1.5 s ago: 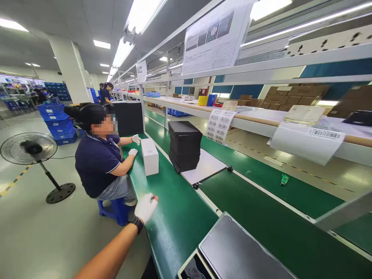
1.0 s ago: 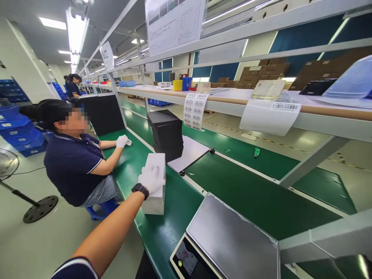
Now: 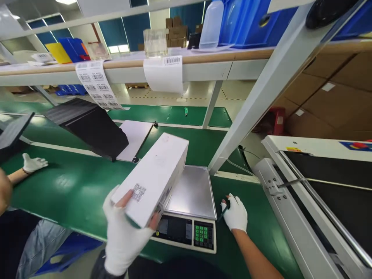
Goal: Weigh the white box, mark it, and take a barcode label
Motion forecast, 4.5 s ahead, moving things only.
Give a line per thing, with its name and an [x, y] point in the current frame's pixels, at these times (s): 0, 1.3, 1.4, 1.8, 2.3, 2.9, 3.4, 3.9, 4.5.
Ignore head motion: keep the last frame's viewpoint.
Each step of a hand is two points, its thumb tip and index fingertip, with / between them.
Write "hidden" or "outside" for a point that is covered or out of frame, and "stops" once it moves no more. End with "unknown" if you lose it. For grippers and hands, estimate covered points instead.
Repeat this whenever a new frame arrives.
white box with QR code: [154, 178] [185, 169] [185, 169] [185, 181] [184, 179] [184, 178] [182, 177] [182, 174] [177, 162]
green pen: [224, 209] [237, 185] [238, 187] [230, 194] [203, 117] [198, 117] [199, 116] [227, 118] [189, 85]
right hand: [224, 198]/[223, 195] [224, 175]/[220, 169] [217, 168]/[213, 161] [209, 160]/[203, 156] [181, 126]/[182, 135] [180, 126]/[182, 137] [181, 126]/[183, 136] [197, 117]/[196, 129] [183, 56]/[185, 50]

